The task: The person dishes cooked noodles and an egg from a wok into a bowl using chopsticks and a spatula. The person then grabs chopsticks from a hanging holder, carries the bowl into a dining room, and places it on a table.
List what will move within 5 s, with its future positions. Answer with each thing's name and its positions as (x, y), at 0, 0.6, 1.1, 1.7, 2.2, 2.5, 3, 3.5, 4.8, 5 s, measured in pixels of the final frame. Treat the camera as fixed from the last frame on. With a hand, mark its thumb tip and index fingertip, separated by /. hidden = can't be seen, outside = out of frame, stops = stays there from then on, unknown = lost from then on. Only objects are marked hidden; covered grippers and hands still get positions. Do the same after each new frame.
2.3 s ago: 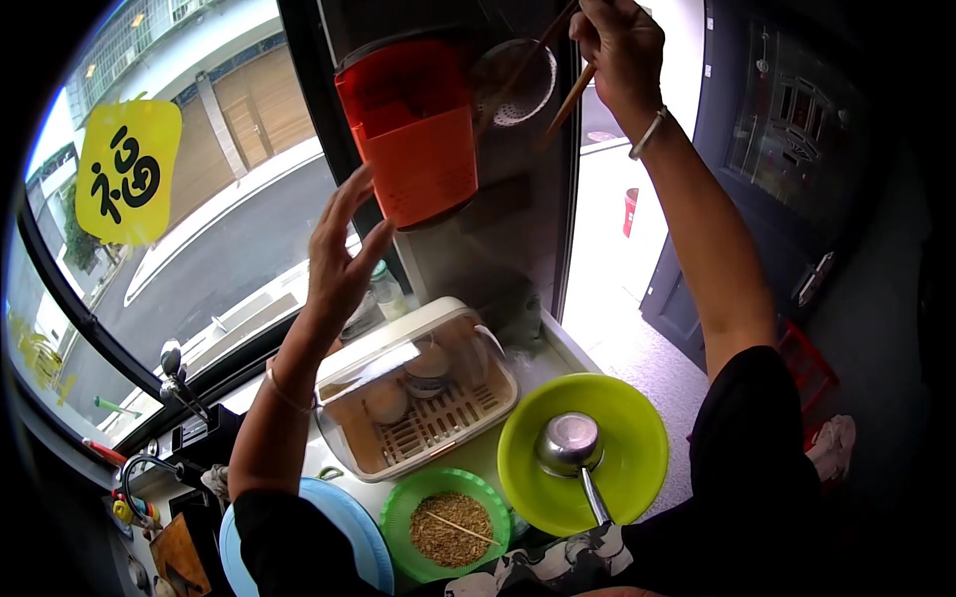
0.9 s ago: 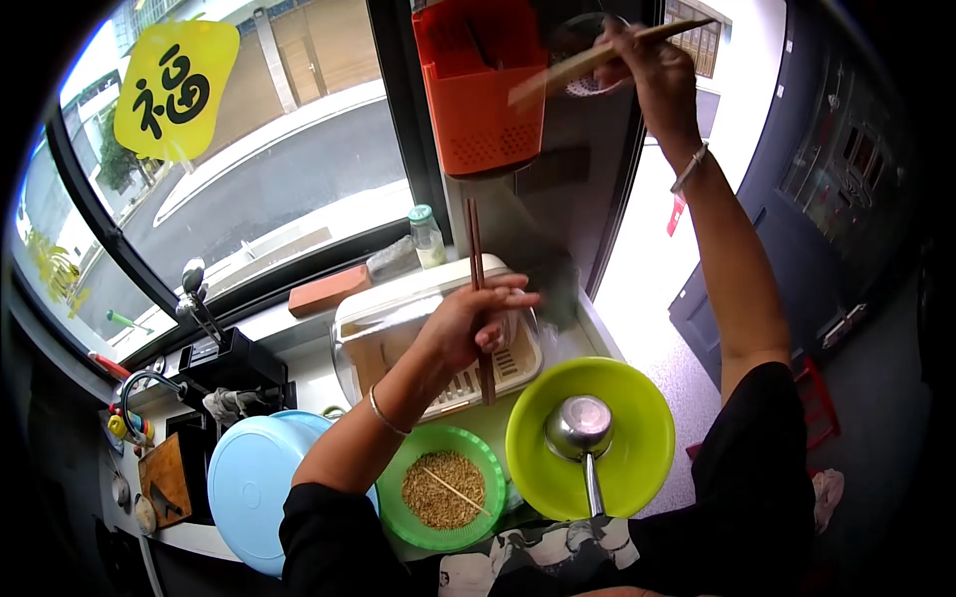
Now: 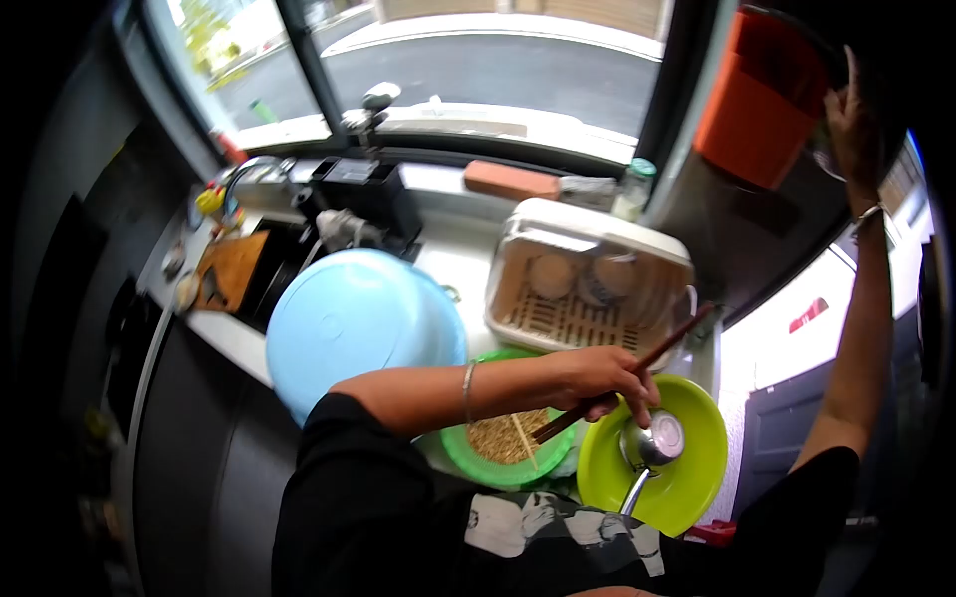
pair of dark brown chopsticks: (624, 375) (464, 479) (438, 495) (433, 491) (454, 482) (454, 481) (395, 493) (266, 511) hidden hidden
clear plastic chopstick holder lid: hidden (784, 24) (786, 40) (788, 41) (783, 38) (769, 61) (769, 61) hidden hidden hidden
left hand: (642, 396)/(650, 399) (481, 478)/(494, 472) (453, 497)/(463, 489) (449, 494)/(458, 487) (468, 503)/(479, 498) (468, 498)/(478, 492) (399, 488)/(425, 484) (268, 498)/(278, 496) (174, 463)/(176, 461) (156, 433)/(160, 435)
right hand: (835, 90)/(845, 57) (820, 59)/(830, 65) (814, 93)/(825, 88) (785, 102)/(791, 73) (832, 66)/(794, 77) (792, 107)/(786, 122) (622, 288)/(622, 284) (329, 552)/(292, 553) (144, 461)/(146, 459) (129, 426)/(132, 425)

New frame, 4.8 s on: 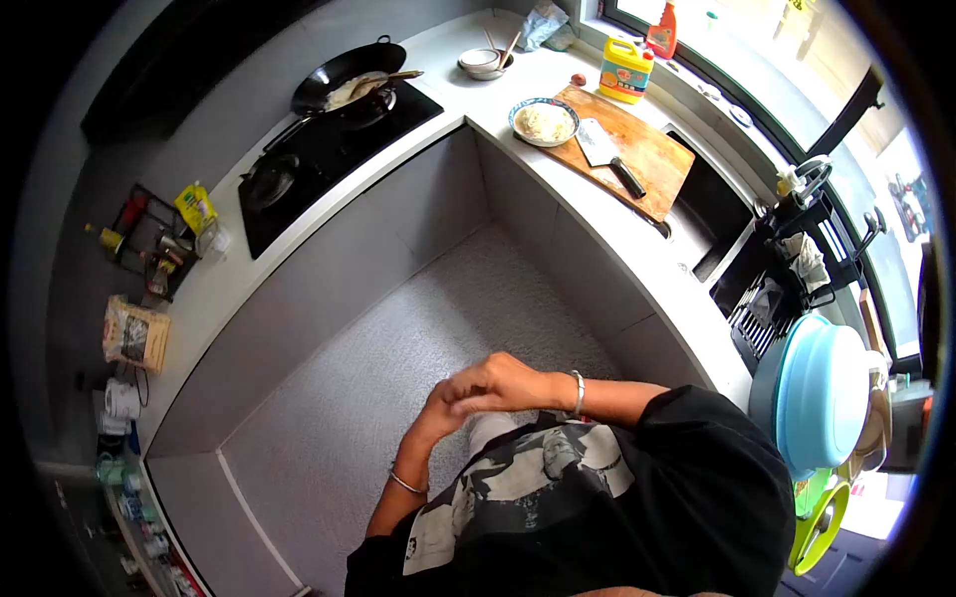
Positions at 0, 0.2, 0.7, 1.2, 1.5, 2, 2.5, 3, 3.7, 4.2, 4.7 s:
pair of dark brown chopsticks: hidden hidden (588, 145) (583, 150) (581, 147) (576, 146) (577, 122) (588, 122) (492, 75) (442, 58) (439, 52)
blue patterned bowl of noodles: (544, 122) (544, 122) (544, 122) (541, 120) (543, 123) (543, 123) (537, 106) (552, 101) (473, 100) (378, 118) (351, 115)
metal spatula with wooden handle: (385, 78) (385, 78) (385, 78) (385, 78) (385, 78) (385, 78) (385, 78) (385, 78) (385, 78) (399, 67) (405, 51)
left hand: (477, 394)/(476, 387) (454, 323)/(454, 326) (476, 176)/(480, 176) (505, 106)/(514, 112) (512, 105)/(516, 111) (513, 104)/(516, 107) (502, 87)/(512, 94) (521, 74)/(533, 82) (433, 87)/(448, 92) (336, 117)/(352, 121) (310, 118)/(324, 121)
right hand: (461, 406)/(457, 396) (435, 309)/(434, 304) (580, 135)/(577, 145) (575, 122)/(571, 126) (574, 124)/(570, 126) (574, 126)/(571, 128) (571, 106)/(566, 110) (584, 106)/(581, 113) (487, 46)/(493, 45) (421, 67)/(421, 63) (419, 46)/(421, 53)

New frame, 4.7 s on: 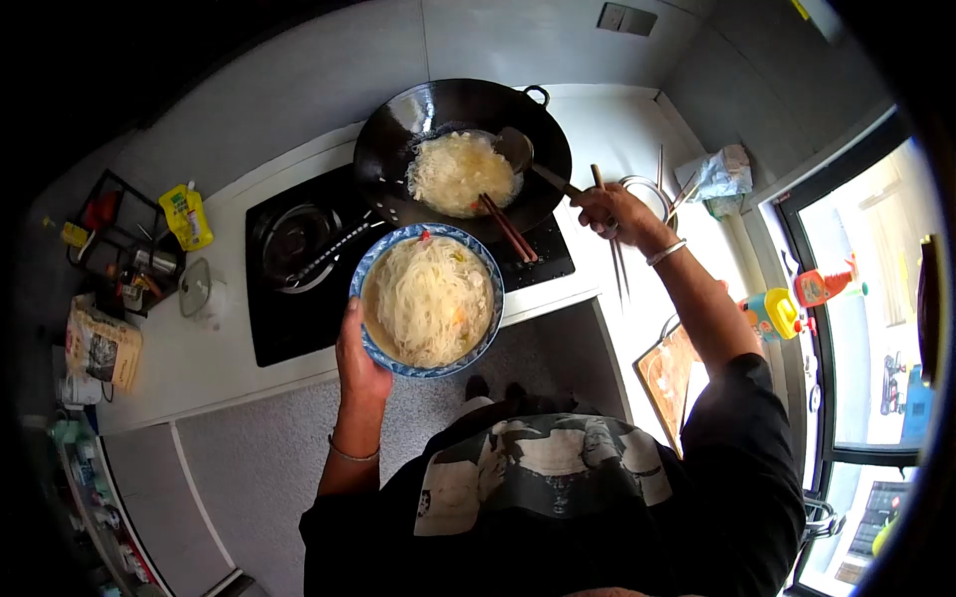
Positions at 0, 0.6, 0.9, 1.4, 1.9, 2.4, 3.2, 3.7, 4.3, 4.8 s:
pair of dark brown chopsticks: (611, 233) (626, 252) (644, 253) (679, 274) (652, 250) (618, 246) (663, 292) (636, 238) (630, 216) (435, 499)
blue patterned bowl of noodles: (427, 300) (428, 265) (425, 257) (424, 255) (420, 260) (415, 265) (413, 263) (406, 274) (378, 436) (345, 594)
metal spatula with wooden handle: (557, 181) (556, 171) (546, 169) (546, 202) (549, 168) (555, 172) (529, 209) (527, 168) (537, 181) (547, 368)
left hand: (352, 300)/(375, 285) (353, 275)/(371, 263) (352, 267)/(370, 256) (350, 263)/(368, 253) (345, 271)/(365, 261) (338, 277)/(357, 267) (340, 269)/(360, 259) (331, 286)/(355, 271) (309, 452)/(317, 419) (313, 591)/(309, 556)
right hand: (585, 194)/(582, 206) (616, 188)/(583, 199) (625, 183)/(588, 198) (665, 223)/(612, 241) (637, 192)/(599, 207) (602, 193)/(585, 201) (645, 227)/(594, 244) (610, 202)/(585, 207) (584, 191)/(584, 177) (391, 515)/(387, 507)

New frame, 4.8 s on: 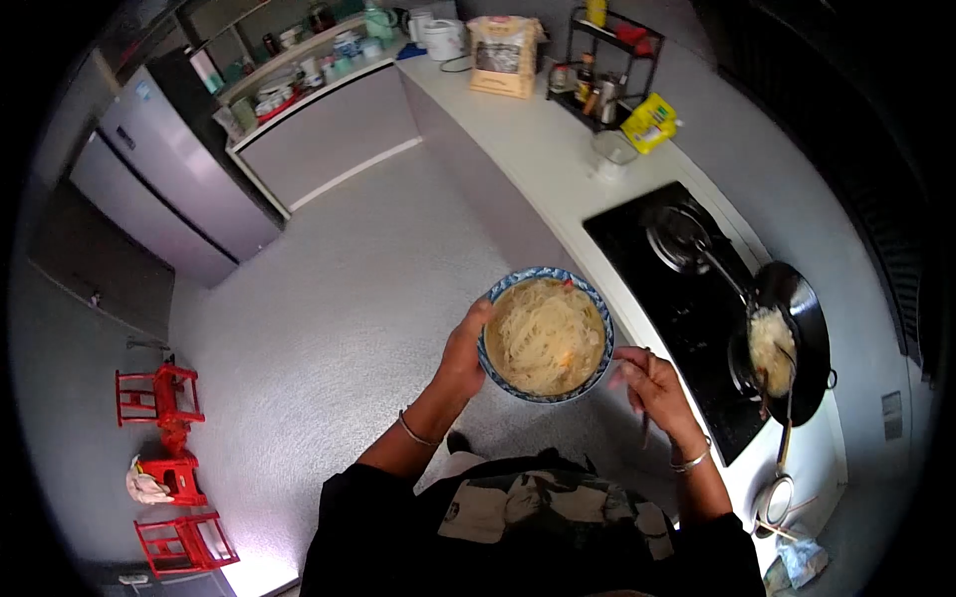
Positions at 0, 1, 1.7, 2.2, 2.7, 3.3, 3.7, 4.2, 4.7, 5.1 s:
pair of dark brown chopsticks: (648, 397) (245, 252) (169, 262) (151, 260) (136, 262) (125, 258) (121, 258) (120, 257) (116, 263) (121, 267)
blue patterned bowl of noodles: (545, 334) (214, 281) (156, 293) (138, 290) (126, 287) (117, 280) (114, 276) stops
left hand: (484, 302)/(502, 298) (190, 291)/(208, 287) (144, 312)/(153, 307) (126, 301)/(133, 297) (118, 303)/(124, 299) (110, 293)/(115, 290) (107, 286)/(112, 284) (105, 280)/(110, 277) (106, 277)/(111, 276) (113, 274)/(118, 272)
right hand: (627, 367)/(617, 364) (235, 254)/(241, 257) (163, 268)/(167, 268) (141, 263)/(144, 264) (130, 269)/(133, 270) (121, 265)/(123, 265) stops

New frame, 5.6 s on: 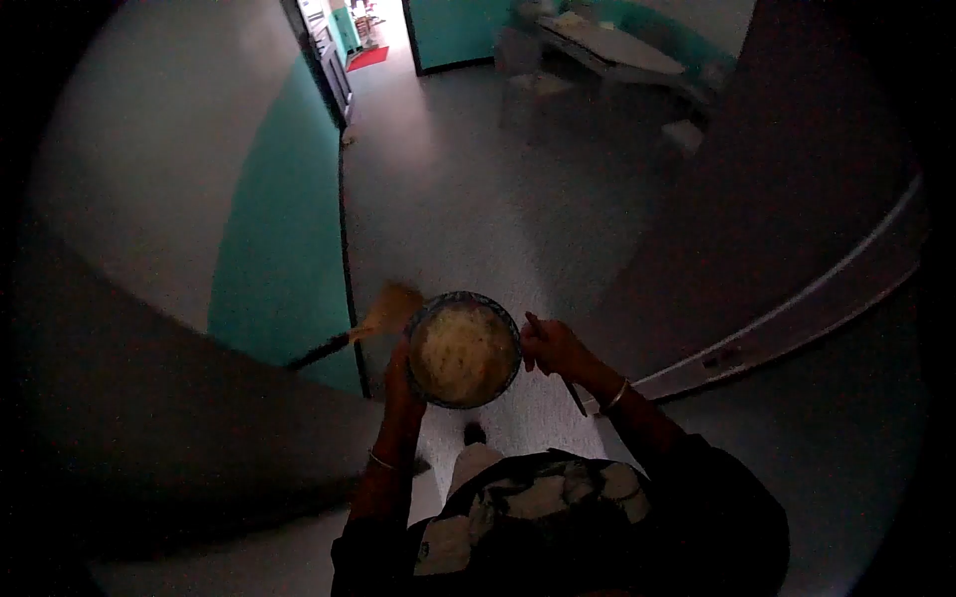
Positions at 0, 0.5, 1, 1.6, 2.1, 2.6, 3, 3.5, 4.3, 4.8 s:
pair of dark brown chopsticks: (557, 364) (564, 363) (650, 249) (649, 145) (670, 123) (673, 121) (681, 126) (689, 132) stops
blue patterned bowl of noodles: (462, 349) (488, 317) (574, 204) (606, 115) (637, 99) (643, 106) (658, 106) (665, 114) (669, 118) (674, 120)
left hand: (403, 339)/(421, 326) (444, 299)/(456, 290) (526, 180)/(531, 179) (581, 96)/(591, 104) (619, 80)/(628, 90) (625, 106)/(626, 99) (645, 96)/(648, 98) (651, 103)/(653, 106) (656, 105)/(657, 113) (660, 108)/(659, 113)
right hand: (523, 338)/(525, 353) (544, 326)/(542, 341) (613, 209)/(612, 224) (637, 129)/(635, 136) (663, 108)/(663, 114) (665, 111)/(665, 117) (677, 116)/(676, 122) (684, 121)/(684, 128) (685, 125)/(683, 129) (690, 130)/(689, 133)

